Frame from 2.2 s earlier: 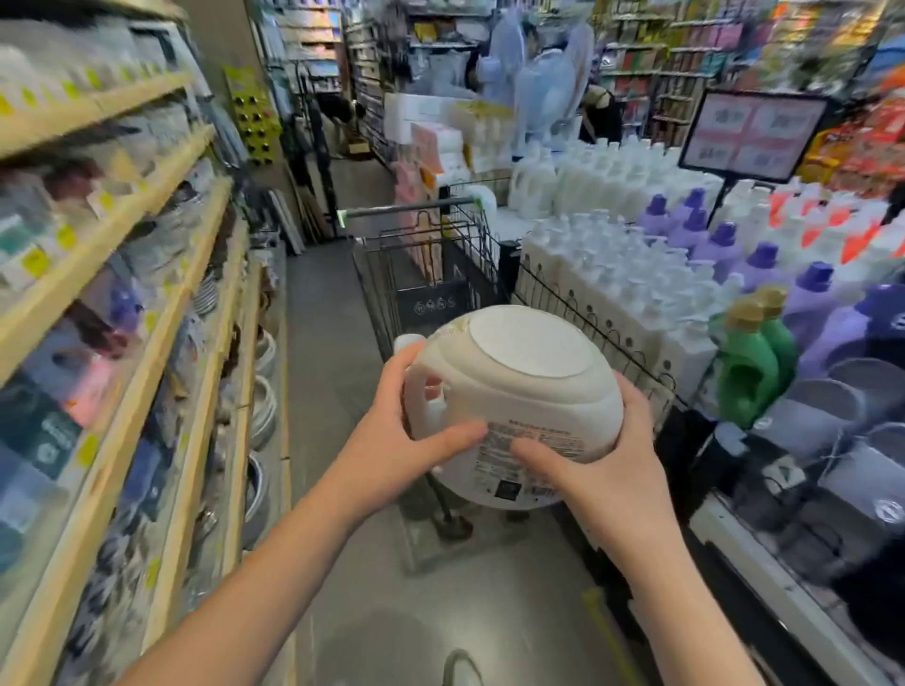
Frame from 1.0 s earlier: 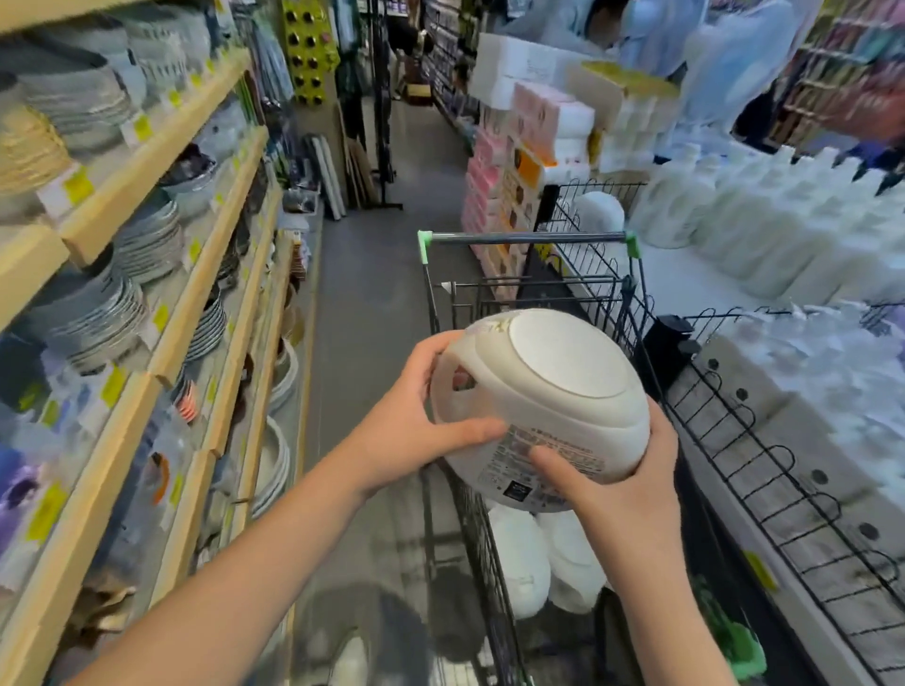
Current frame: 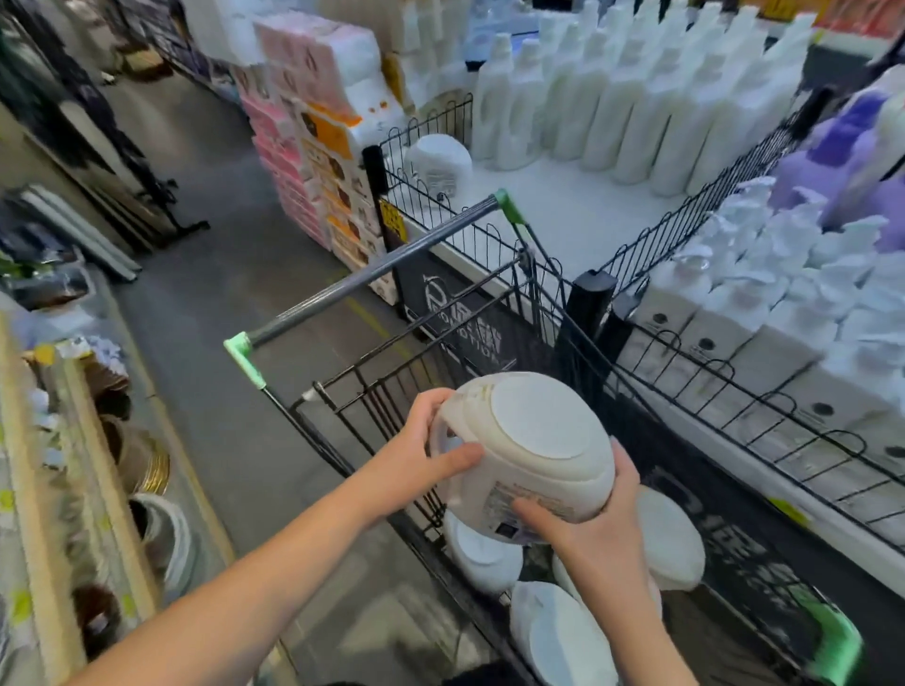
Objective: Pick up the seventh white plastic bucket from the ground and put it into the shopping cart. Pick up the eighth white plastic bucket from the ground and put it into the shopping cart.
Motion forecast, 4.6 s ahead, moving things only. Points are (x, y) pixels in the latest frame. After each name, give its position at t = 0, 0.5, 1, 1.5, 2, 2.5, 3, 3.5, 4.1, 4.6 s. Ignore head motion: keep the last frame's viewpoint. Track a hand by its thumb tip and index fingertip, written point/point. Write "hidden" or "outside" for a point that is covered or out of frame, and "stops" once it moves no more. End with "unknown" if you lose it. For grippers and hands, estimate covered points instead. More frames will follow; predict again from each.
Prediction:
white plastic bucket with handle: (523, 453) (501, 476) (488, 494) (484, 510) (485, 511) (487, 513) (491, 508) (492, 511) (492, 511) hidden
left hand: (489, 447)/(467, 395) (470, 489)/(481, 437) (445, 510)/(470, 464) (442, 514)/(471, 467) (443, 521)/(470, 467) (450, 523)/(473, 462) (468, 514)/(497, 444) (579, 450)/(626, 366) outside unknown
right hand: (511, 514)/(594, 441) (469, 514)/(550, 474) (459, 520)/(523, 489) (450, 548)/(538, 520) (458, 557)/(542, 520) (463, 563)/(553, 526) (487, 538)/(567, 518) (619, 434)/(705, 419) outside unknown

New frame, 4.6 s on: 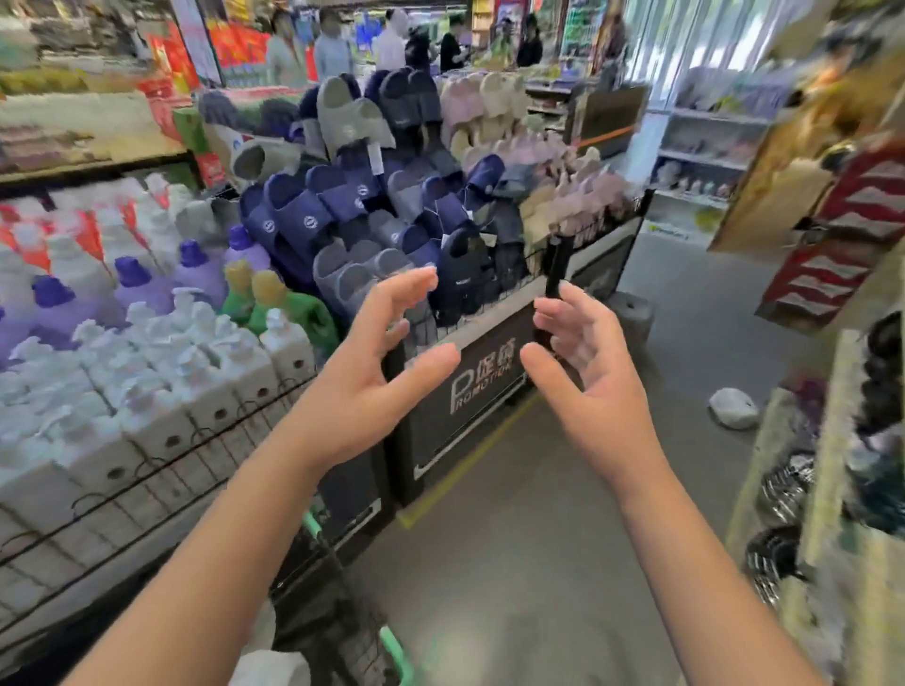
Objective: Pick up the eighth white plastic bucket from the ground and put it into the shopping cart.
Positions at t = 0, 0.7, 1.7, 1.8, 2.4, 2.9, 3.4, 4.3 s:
left hand: (450, 346)/(437, 278) (745, 236)/(729, 211) (824, 175)/(819, 167) (838, 173)/(833, 167) (862, 169)/(857, 165) (834, 185)/(833, 186) (792, 264)/(779, 270) (735, 390)/(711, 393)
right hand: (528, 344)/(556, 283) (774, 255)/(792, 232) (829, 178)/(841, 175) (845, 177)/(855, 176) (884, 176)/(897, 177) (855, 194)/(872, 194) (814, 274)/(824, 282) (735, 381)/(749, 389)

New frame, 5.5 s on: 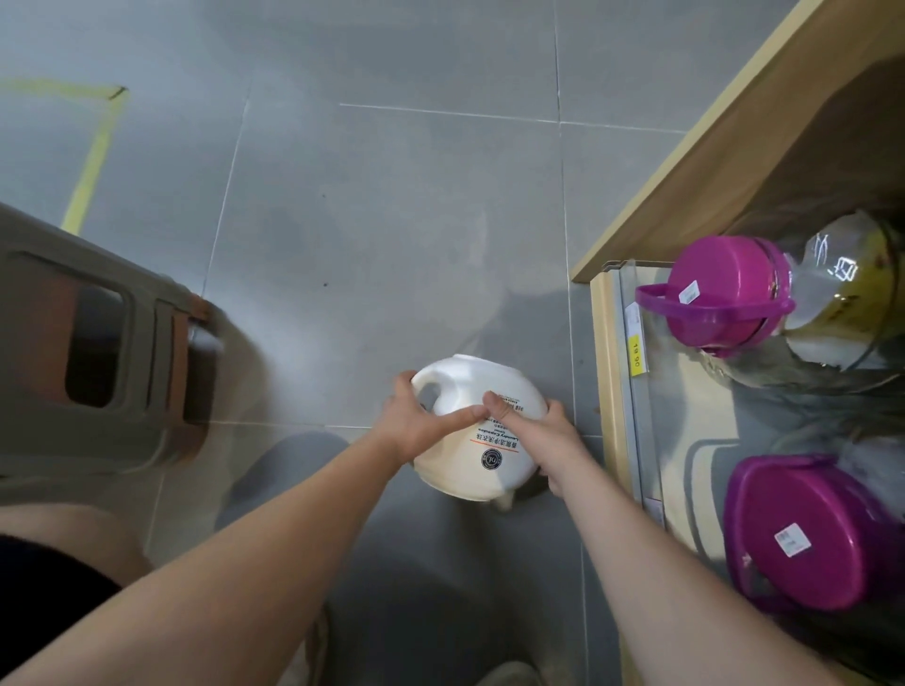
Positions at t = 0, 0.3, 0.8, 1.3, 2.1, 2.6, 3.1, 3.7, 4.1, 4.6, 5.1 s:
white plastic bucket with handle: (478, 427) (494, 378) hidden hidden hidden hidden hidden hidden hidden hidden hidden
left hand: (491, 410)/(426, 380) (493, 392)/(420, 321) unknown
right hand: (478, 390)/(521, 402) (493, 375)/(566, 342) unknown

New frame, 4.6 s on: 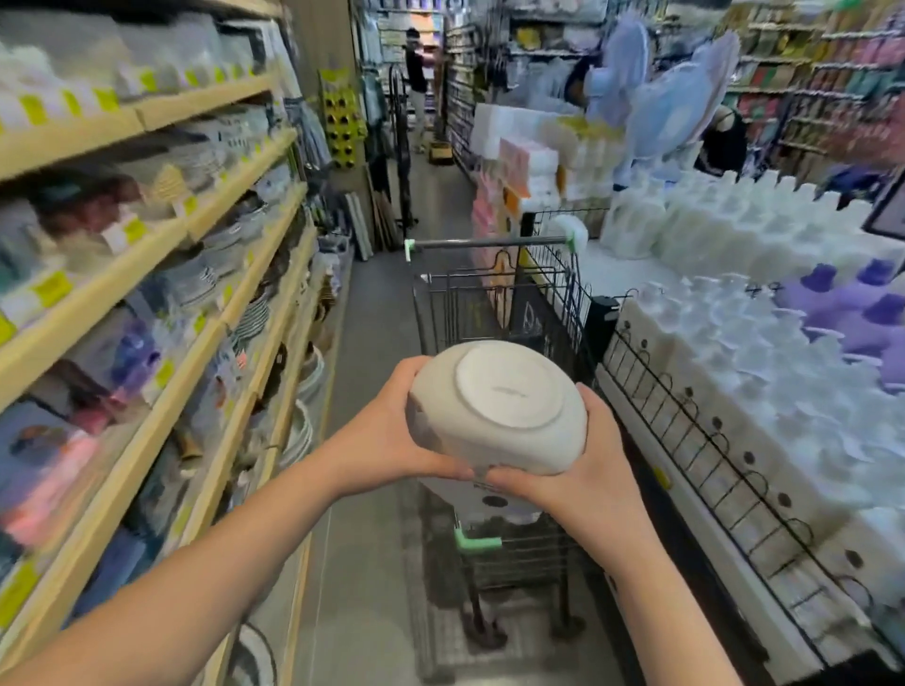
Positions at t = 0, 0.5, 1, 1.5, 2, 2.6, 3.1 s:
white plastic bucket with handle: (496, 423) (491, 315) (482, 264) (517, 280) (529, 324) (525, 357) (515, 358)
left hand: (475, 473)/(450, 366) (476, 343)/(468, 283) (467, 280)/(477, 239) (501, 285)/(513, 269) (510, 327)/(528, 312) (500, 359)/(527, 344) (501, 347)/(524, 346)
right hand: (484, 473)/(545, 377) (483, 340)/(521, 300) (467, 288)/(508, 260) (502, 300)/(540, 278) (508, 334)/(548, 330) (501, 357)/(544, 366) (510, 361)/(544, 375)

